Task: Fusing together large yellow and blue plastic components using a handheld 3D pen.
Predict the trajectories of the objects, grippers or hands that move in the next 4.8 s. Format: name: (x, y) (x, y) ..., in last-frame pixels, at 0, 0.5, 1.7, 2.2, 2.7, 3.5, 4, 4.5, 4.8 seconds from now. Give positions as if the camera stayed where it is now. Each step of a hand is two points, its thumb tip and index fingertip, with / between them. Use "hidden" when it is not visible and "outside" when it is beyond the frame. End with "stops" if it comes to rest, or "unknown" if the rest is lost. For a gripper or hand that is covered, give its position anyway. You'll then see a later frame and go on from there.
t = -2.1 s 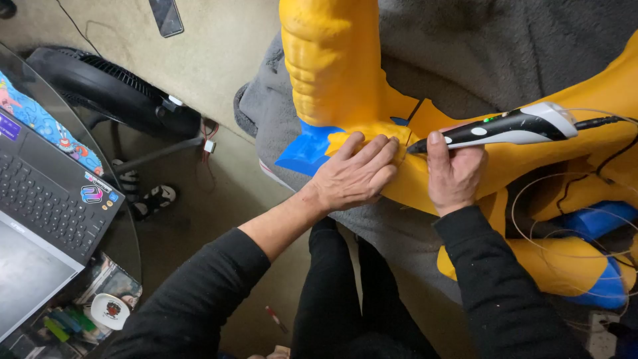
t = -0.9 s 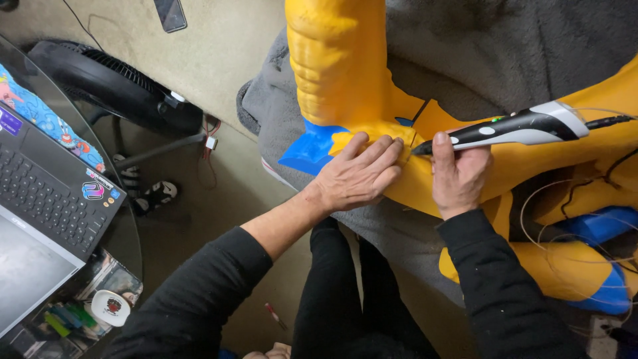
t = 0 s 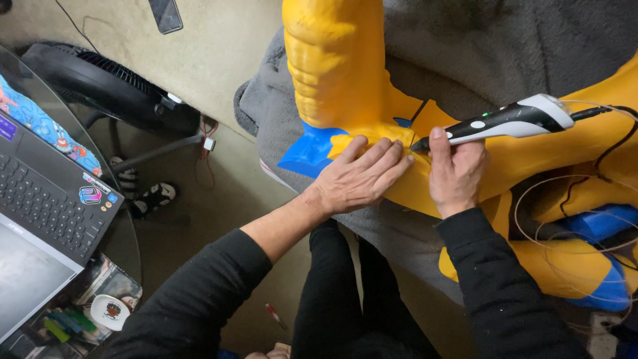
black and white 3D pen: (496, 124) (507, 132) (496, 155) (511, 162) (454, 183) (432, 176) (426, 195) (444, 230) (450, 241)
large yellow plastic figure with blue patches: (416, 162) (416, 158) (413, 160) (415, 154) (409, 158) (393, 159) (390, 179) (399, 206) (402, 219)
left hand: (388, 176)/(410, 154) (387, 179)/(408, 155) (385, 182)/(407, 163) (387, 182)/(408, 163) (388, 190)/(407, 173) (363, 193)/(365, 165) (308, 123)/(322, 122) (315, 139)/(347, 147) (338, 138)/(365, 164)
right hand: (438, 129)/(439, 145) (445, 130)/(441, 143) (441, 140)/(444, 136) (473, 127)/(481, 116) (423, 171)/(438, 145) (396, 196)/(411, 142) (391, 213)/(406, 162) (417, 251)/(415, 202) (423, 256)/(422, 216)

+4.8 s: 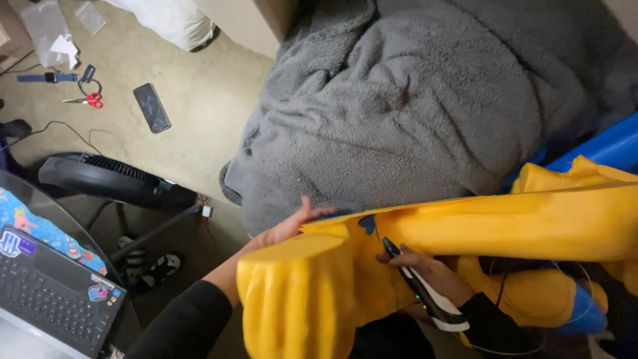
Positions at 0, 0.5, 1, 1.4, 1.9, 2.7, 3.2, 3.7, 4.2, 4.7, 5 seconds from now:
black and white 3D pen: (423, 289) (427, 299) (426, 293) (425, 296) (416, 262) (434, 129) (429, 145) (426, 155) stops
large yellow plastic figure with blue patches: (377, 269) (377, 277) (378, 278) (376, 286) (363, 258) (357, 131) (357, 143) (358, 154) stops
left hand: (307, 198)/(339, 214) (362, 218)/(361, 218) (374, 224)/(385, 214) (361, 229)/(377, 229) (339, 192)/(359, 174) (318, 126)/(306, 105) (318, 159)/(303, 144) (328, 170)/(301, 153) (321, 209)/(317, 141) (321, 180)/(311, 163) (316, 167)/(311, 166)
right hand: (400, 306)/(394, 267) (406, 280)/(394, 277) (405, 278)/(393, 274) (400, 279)/(380, 277) (408, 289)/(363, 246) (411, 124)/(383, 120) (390, 146)/(406, 107) (386, 154)/(401, 117) stops

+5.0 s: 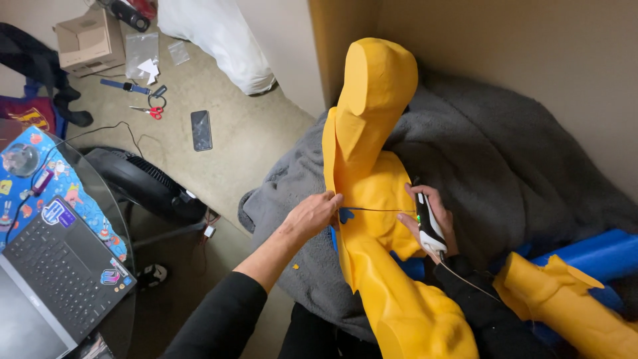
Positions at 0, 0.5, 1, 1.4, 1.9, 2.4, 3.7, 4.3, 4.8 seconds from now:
black and white 3D pen: (428, 223) (430, 226) (432, 228) (432, 223) (436, 218) (435, 242) (434, 264) (429, 262) (430, 237)
large yellow plastic figure with blue patches: (374, 209) (376, 211) (377, 214) (377, 211) (377, 209) (370, 217) (377, 222) stops
right hand: (399, 215)/(416, 190) (401, 216)/(417, 192) (407, 223)/(422, 199) (400, 216)/(414, 192) (404, 211)/(421, 190) (400, 223)/(422, 210) (401, 241)/(430, 230) (403, 239)/(423, 227) (402, 232)/(424, 207)

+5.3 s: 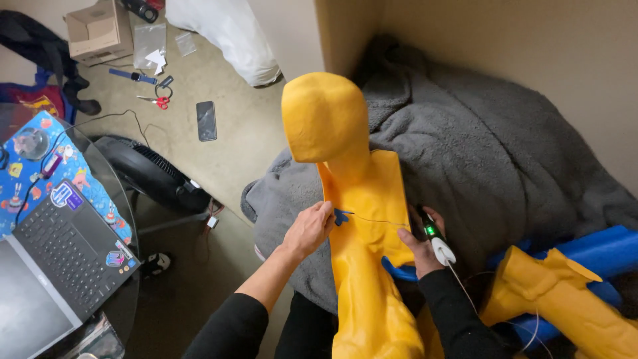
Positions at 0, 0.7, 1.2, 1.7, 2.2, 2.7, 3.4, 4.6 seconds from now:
black and white 3D pen: (435, 237) (444, 242) (444, 245) (497, 267) (485, 248) (454, 240) (438, 243) (420, 234)
large yellow plastic figure with blue patches: (369, 219) (380, 217) (386, 220) (387, 215) (385, 214) (382, 210) (380, 209) (374, 206)
left hand: (333, 217)/(326, 215) (338, 207)/(341, 202) (346, 205)/(349, 197) (346, 207)/(340, 203) (346, 206)/(340, 203) (349, 202)/(345, 199) (349, 202)/(346, 197) (346, 199)/(347, 193)
right hand: (402, 232)/(424, 208) (412, 232)/(438, 205) (414, 234)/(440, 207) (473, 237)/(473, 223) (448, 233)/(447, 224) (417, 228)/(425, 219) (406, 230)/(418, 220) (388, 224)/(399, 214)

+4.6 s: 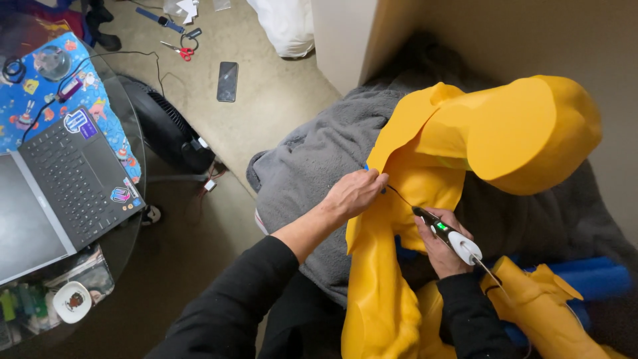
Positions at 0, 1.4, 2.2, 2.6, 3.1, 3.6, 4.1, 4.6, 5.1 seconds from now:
black and white 3D pen: (447, 234) (455, 231) (458, 233) (451, 231) (442, 231) (440, 228) (437, 226) (430, 221) (443, 229)
right hand: (417, 219)/(429, 211) (423, 218)/(435, 212) (426, 219)/(438, 214) (421, 218)/(432, 212) (415, 215)/(428, 208) (414, 213)/(427, 207) (411, 211)/(423, 206) (408, 207)/(420, 202) (418, 215)/(431, 209)

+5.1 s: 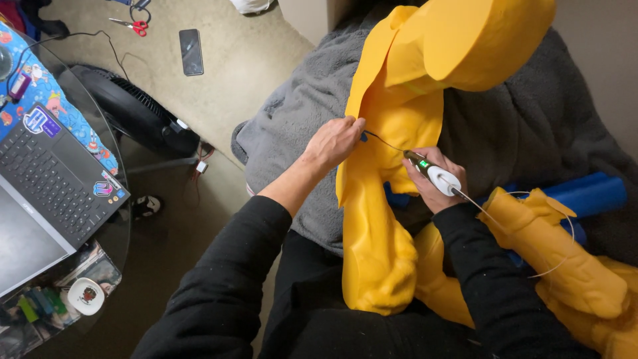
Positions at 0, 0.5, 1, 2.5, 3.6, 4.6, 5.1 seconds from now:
black and white 3D pen: (433, 173) (439, 178) (438, 181) (433, 180) (415, 174) (385, 147) (385, 150)
large yellow plastic figure with blue patches: (386, 144) (388, 145) (388, 145) (389, 145) (385, 143) (382, 126) (383, 128)
right hand: (405, 162)/(418, 154) (412, 164)/(424, 157) (413, 167)/(426, 160) (407, 166)/(420, 157) (394, 159)/(406, 152) (377, 143)/(390, 140) (380, 146)/(392, 144)

